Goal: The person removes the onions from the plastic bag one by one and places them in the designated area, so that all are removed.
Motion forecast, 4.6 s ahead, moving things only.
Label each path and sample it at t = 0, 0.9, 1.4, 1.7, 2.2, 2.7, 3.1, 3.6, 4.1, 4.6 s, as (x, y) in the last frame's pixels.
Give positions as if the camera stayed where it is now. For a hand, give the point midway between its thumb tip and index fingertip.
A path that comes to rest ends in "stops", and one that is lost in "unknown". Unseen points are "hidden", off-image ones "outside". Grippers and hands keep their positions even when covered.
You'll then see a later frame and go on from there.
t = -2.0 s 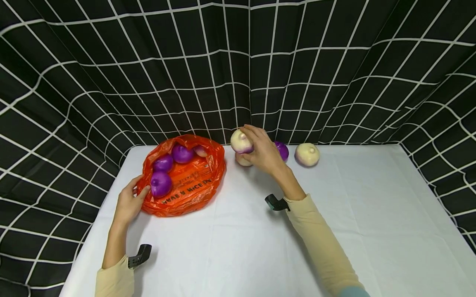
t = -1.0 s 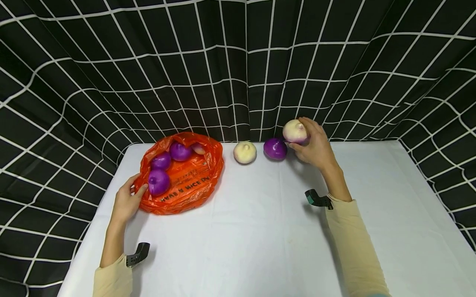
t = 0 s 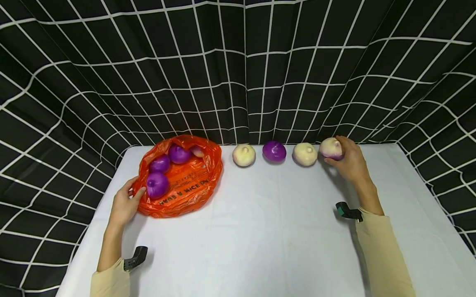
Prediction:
right hand: (337, 147) (338, 153) (341, 152) (343, 148) (321, 134) (267, 129) (229, 141) (190, 165) (168, 181) (158, 188)

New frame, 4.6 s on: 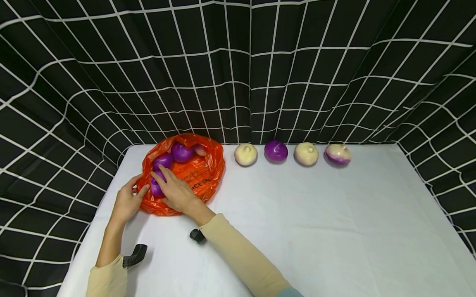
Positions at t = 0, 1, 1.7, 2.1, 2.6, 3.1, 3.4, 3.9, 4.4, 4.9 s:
purple onion: (159, 184) (165, 178) (179, 165) (195, 157) (224, 147) (250, 140) (268, 139) (298, 139) (304, 146) (274, 161)
right hand: (160, 186) (170, 178) (183, 166) (199, 158) (229, 148) (254, 142) (272, 141) (302, 140) (308, 148) (278, 163)

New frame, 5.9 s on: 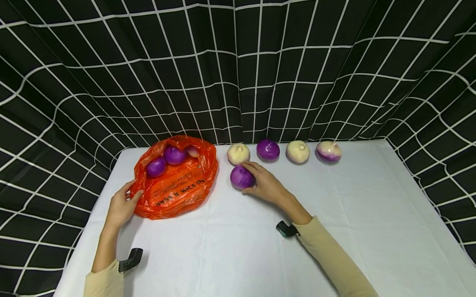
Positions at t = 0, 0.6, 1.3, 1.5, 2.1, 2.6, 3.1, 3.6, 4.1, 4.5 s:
right hand: (246, 178) (245, 180) (249, 176) (250, 170) (209, 162) (165, 174) (159, 174) (157, 171) (153, 175) (155, 176)

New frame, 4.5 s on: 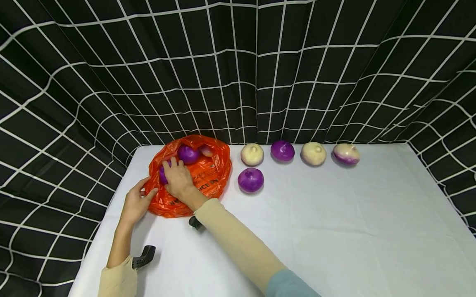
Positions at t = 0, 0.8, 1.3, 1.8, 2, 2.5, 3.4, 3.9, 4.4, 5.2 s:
purple onion: (168, 173) (170, 166) (177, 162) (209, 150) (227, 146) (257, 146) (285, 167) (284, 177) (284, 180) (285, 183)
right hand: (169, 174) (172, 166) (178, 164) (211, 150) (228, 147) (259, 146) (287, 168) (287, 177) (286, 181) (284, 176)

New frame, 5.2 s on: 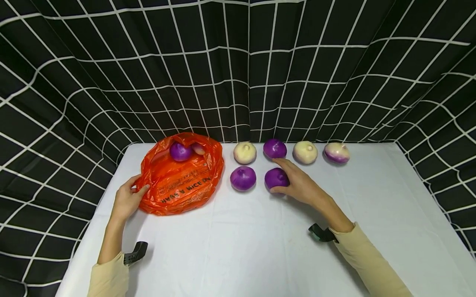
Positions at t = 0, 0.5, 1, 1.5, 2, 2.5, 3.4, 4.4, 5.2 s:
purple onion: (181, 151) (181, 151) (181, 151) (181, 151) (178, 151) (168, 161) (166, 164) (180, 159) (214, 157)
right hand: (276, 175) (246, 165) (199, 162) (188, 155) (182, 154) (171, 161) (168, 166) (183, 160) (217, 159)

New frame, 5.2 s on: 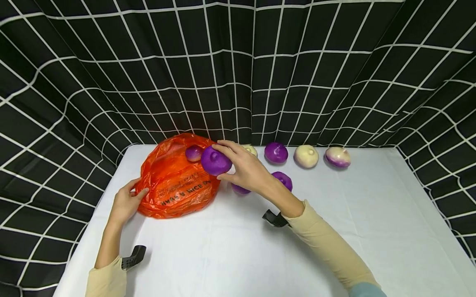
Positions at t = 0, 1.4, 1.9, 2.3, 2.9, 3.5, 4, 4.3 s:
purple onion: (216, 160) (306, 166) (314, 185) stops
right hand: (219, 162) (310, 168) (317, 185) (316, 188) (315, 183) (299, 164) (241, 171) (213, 172)

